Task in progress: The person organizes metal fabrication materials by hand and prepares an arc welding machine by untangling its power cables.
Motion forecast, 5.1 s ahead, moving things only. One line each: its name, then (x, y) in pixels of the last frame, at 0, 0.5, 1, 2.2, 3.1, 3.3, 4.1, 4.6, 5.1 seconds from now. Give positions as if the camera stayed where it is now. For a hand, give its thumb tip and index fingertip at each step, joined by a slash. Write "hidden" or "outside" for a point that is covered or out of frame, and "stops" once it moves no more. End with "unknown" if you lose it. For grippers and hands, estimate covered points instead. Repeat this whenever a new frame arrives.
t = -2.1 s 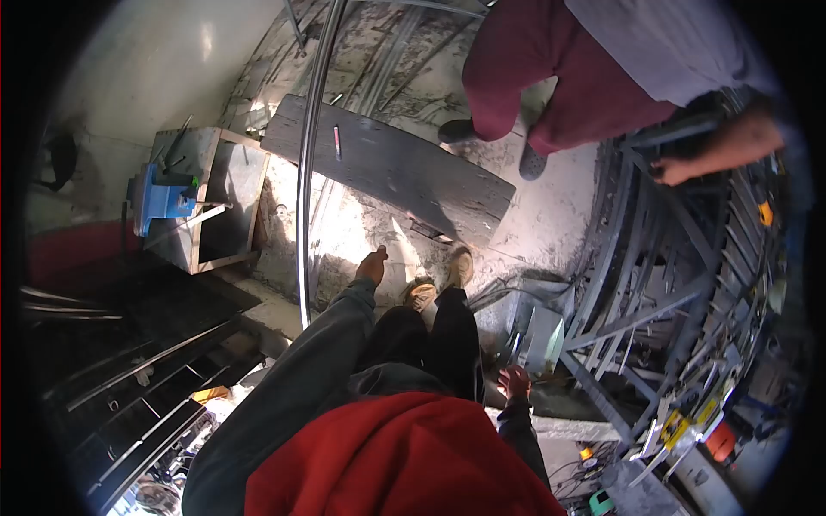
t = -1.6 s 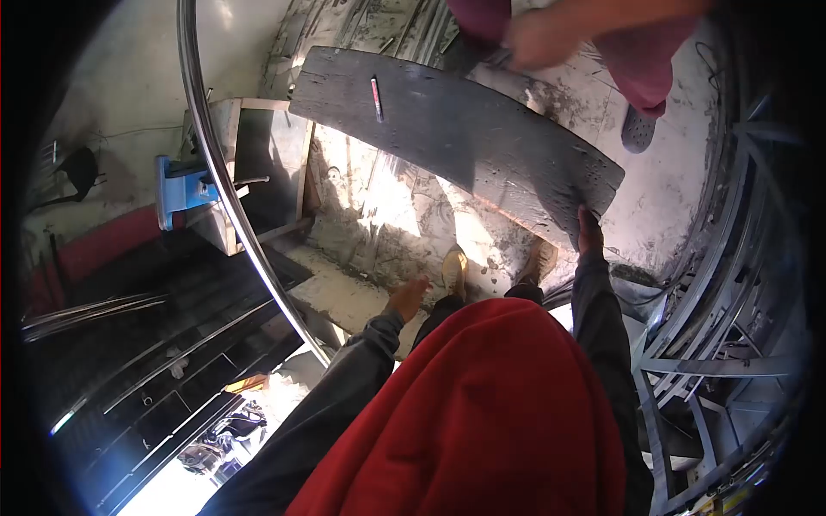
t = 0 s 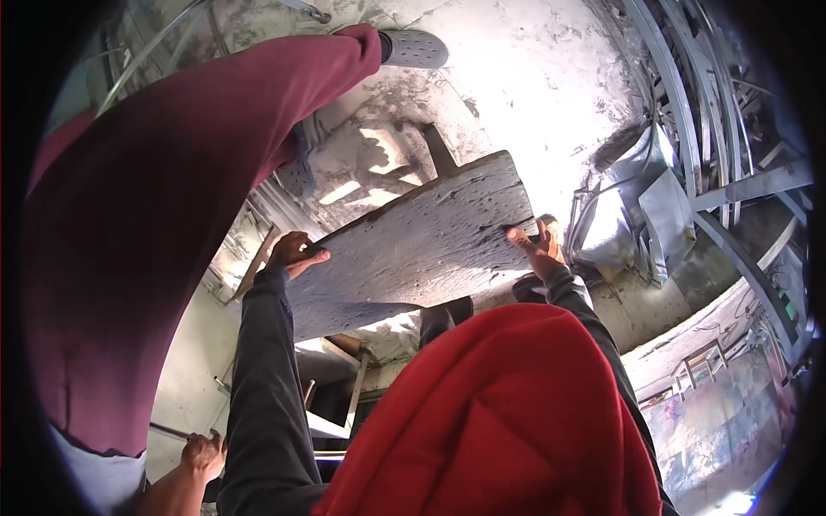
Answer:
dark wooden bench: (413, 249) (432, 296) (592, 419) (661, 483) (643, 479) (638, 498) (656, 488) (662, 466) (665, 426)
left hand: (329, 257)/(309, 254) (352, 286)/(327, 284) (533, 419)/(479, 396) (682, 457)/(689, 403) (659, 493)/(668, 476) (656, 507)/(668, 493) (670, 492)/(677, 471) (677, 470)/(682, 451) (683, 437)/(684, 423)
right hand: (511, 238)/(538, 218) (568, 281)/(589, 260) (679, 387)/(681, 359) outside/(659, 511) (628, 508)/(626, 495) outside/(619, 514) outside/(629, 510) (647, 490)/(644, 485) (657, 443)/(649, 439)

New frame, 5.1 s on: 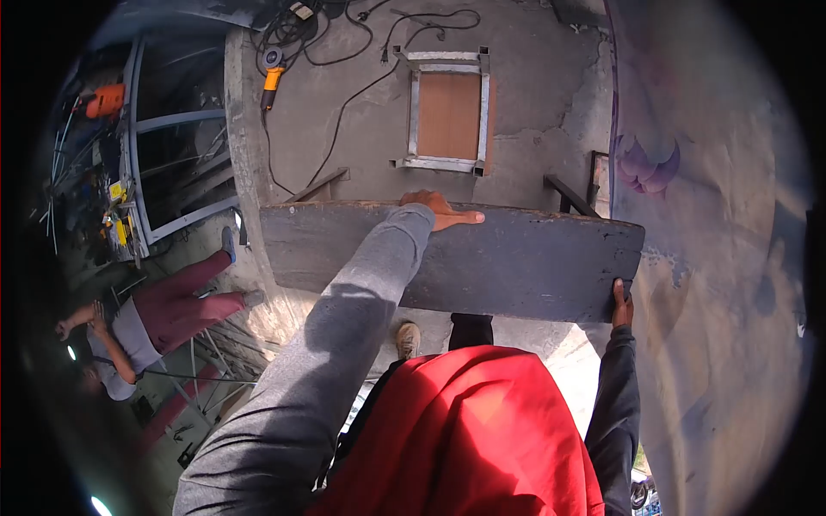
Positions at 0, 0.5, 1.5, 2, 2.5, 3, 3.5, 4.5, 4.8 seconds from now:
dark wooden bench: (454, 262) (461, 268) (298, 238) (298, 238) (298, 238) (298, 238) hidden hidden hidden
left hand: (485, 226)/(441, 211) (478, 235)/(457, 203) (296, 458)/(304, 452) (277, 429)/(285, 426) (221, 426)/(225, 420) (227, 405)/(232, 403) (232, 374)/(233, 370) (186, 348)/(190, 347) (164, 351)/(167, 346)
right hand: (617, 282)/(621, 286) (614, 280)/(635, 288) (360, 359)/(369, 346) (250, 360)/(256, 352) (174, 362)/(176, 358) (186, 356)/(190, 353) (214, 303)/(217, 298) (162, 326)/(165, 323) (145, 319)/(148, 316)

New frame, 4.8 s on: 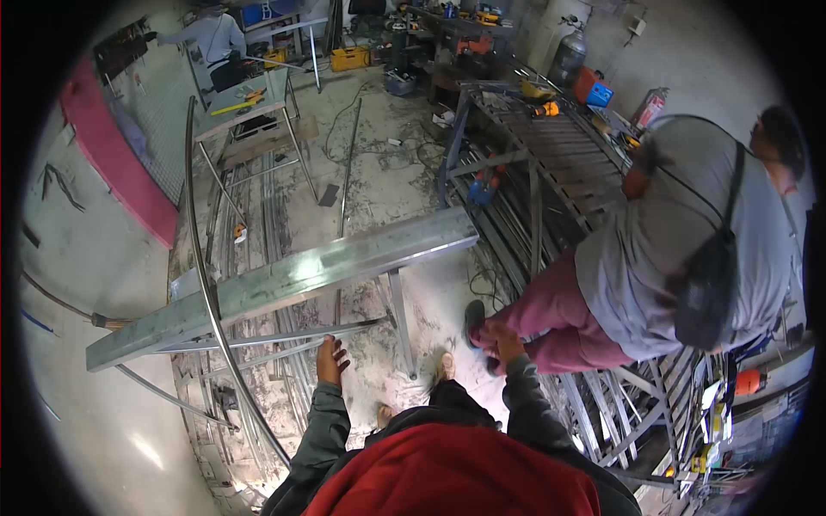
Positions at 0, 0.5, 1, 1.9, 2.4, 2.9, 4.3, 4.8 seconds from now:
steel trestle stand: (284, 280) (322, 294) (326, 302) hidden hidden (415, 243) stops
left hand: (326, 341)/(334, 339) (312, 274)/(311, 281) (311, 283)/(311, 283) (358, 170)/(359, 174) (328, 104)/(329, 109) (384, 93)/(383, 94) (460, 109)/(460, 106) (464, 114)/(465, 110)
right hand: (493, 326)/(487, 324) (462, 197)/(451, 206) (463, 212)/(452, 222) (415, 108)/(414, 112) (430, 141)/(429, 146) (423, 105)/(426, 110) (498, 176)/(502, 177) (493, 162)/(494, 166)

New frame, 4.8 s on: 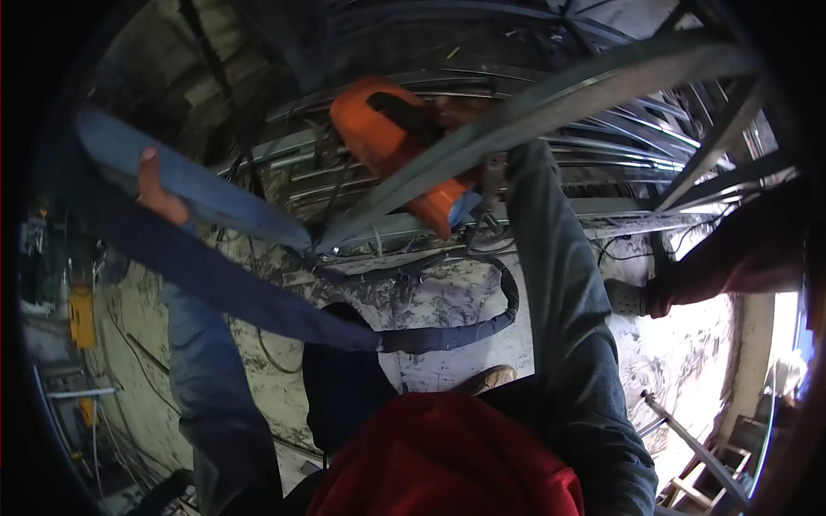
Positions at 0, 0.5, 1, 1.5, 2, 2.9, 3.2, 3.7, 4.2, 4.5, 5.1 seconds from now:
orange welding machine: (403, 144) (399, 158) (399, 158) (391, 154) (471, 220) (549, 385) (565, 387) (570, 360) (557, 355) (558, 353) (565, 351)
cloth-wrapped torch cable: (336, 330) (336, 330) (336, 330) (336, 330) (336, 330) (336, 330) (336, 330) (326, 358) (195, 361) (242, 401) (242, 401)
metal ground clamp: (492, 178) (492, 178) (517, 172) (460, 126) (524, 250) (575, 408) (583, 406) (601, 370) (589, 374) (590, 373) (583, 392)
left hand: (160, 160)/(146, 149) (160, 146)/(145, 138) (156, 136)/(141, 132) (147, 146)/(131, 145) (144, 150)/(127, 149) (146, 150)/(135, 145) (122, 380)/(124, 347) (412, 359)/(411, 326) (268, 344)/(250, 332) (303, 259)/(286, 247) (317, 263)/(309, 259)
right hand: (432, 114)/(425, 118) (485, 102)/(463, 109) (534, 164)/(521, 155) (421, 115)/(426, 125) (488, 161)/(494, 159) (561, 417)/(576, 402) (573, 414)/(585, 403) (586, 379)/(597, 370) (572, 377)/(581, 373) (575, 370)/(580, 364) (575, 384)/(592, 376)

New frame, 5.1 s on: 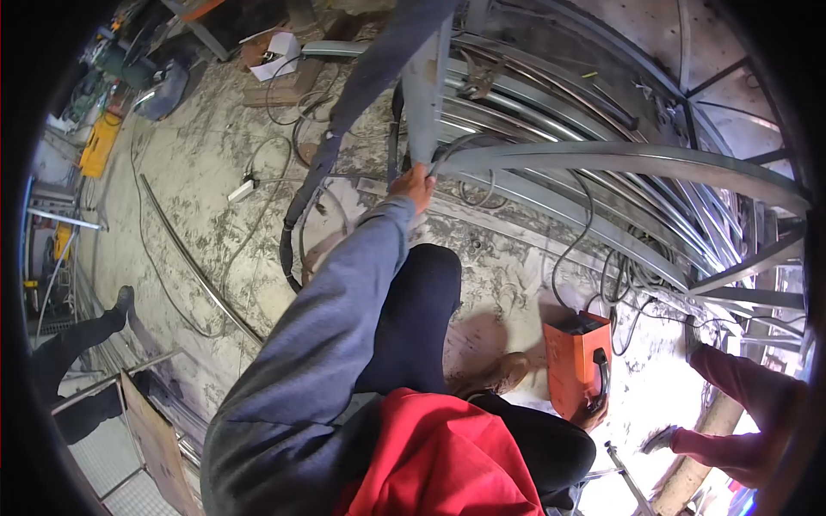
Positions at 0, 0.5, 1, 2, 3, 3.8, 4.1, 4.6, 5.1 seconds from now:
orange welding machine: (578, 365) (578, 365) (578, 365) (578, 365) (578, 365) (578, 365) (578, 365) (577, 365) (557, 343)
metal ground clamp: (594, 406) (601, 409) (577, 415) (572, 413) (567, 418) (579, 424) (593, 428) (600, 450) (582, 465)
gray power cord: (583, 226) (583, 226) (583, 226) (583, 226) (564, 170) (640, 343) (628, 371) (623, 405) (594, 385)
left hand: (431, 180)/(423, 172) (718, 204)/(706, 181) (719, 132)/(717, 128) (600, 107)/(593, 115) (512, 197)/(494, 184) (654, 374)/(650, 357) (588, 387)/(587, 370) (607, 397)/(620, 396) (588, 379)/(592, 369)
right hand: (591, 396)/(608, 395) (598, 393)/(609, 391) (581, 403)/(585, 400) (566, 406)/(570, 403) (560, 410)/(565, 406) (576, 414)/(577, 412) (597, 418)/(599, 419) (621, 444)/(620, 442) (598, 463)/(594, 458)

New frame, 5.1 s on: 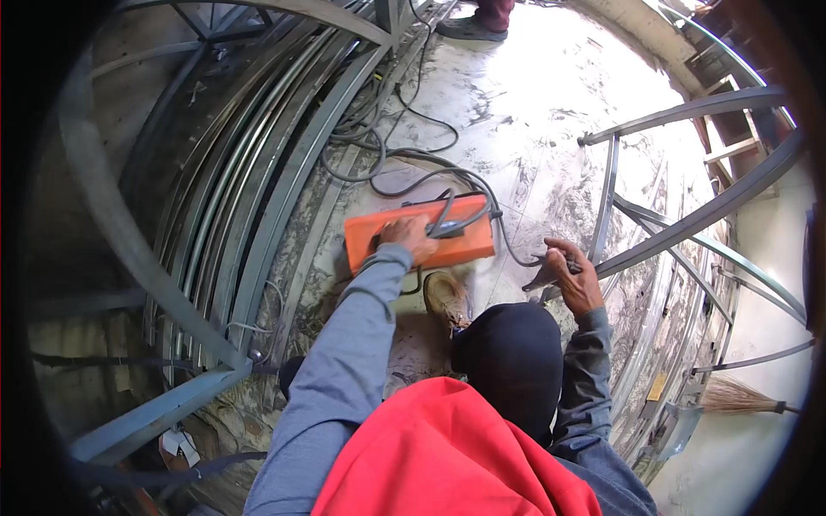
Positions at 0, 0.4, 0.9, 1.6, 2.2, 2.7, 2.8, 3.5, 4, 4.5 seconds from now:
orange welding machine: (419, 235) (359, 295) (354, 334) (352, 329) (347, 337) (347, 338) (348, 337) (348, 335) stops
metal ground clamp: (549, 273) (342, 387) (336, 371) (350, 366) (360, 363) (359, 358) (360, 358) (362, 358) stops
gray power cord: (454, 217) (380, 279) (360, 316) (361, 308) (361, 306) (357, 298) (359, 298) (361, 306) (368, 304) (364, 294)
tangled dark welding cables: (387, 135) (387, 135) (387, 135) (387, 135) (387, 135) (368, 142) (369, 141) (401, 164) (440, 158) (453, 159)
left hand: (432, 240)/(422, 231) (359, 322)/(359, 311) (344, 348)/(354, 343) (344, 366)/(333, 346) (358, 376)/(331, 345) (354, 370)/(331, 340) stops
right hand: (551, 251)/(549, 244) (332, 396)/(339, 367) (333, 394)/(324, 380) (348, 376)/(349, 358) (387, 198)/(388, 187) (373, 157)/(377, 151) (376, 153)/(381, 152) (510, 312)/(505, 301) (484, 174)/(481, 164) (512, 166)/(520, 180)

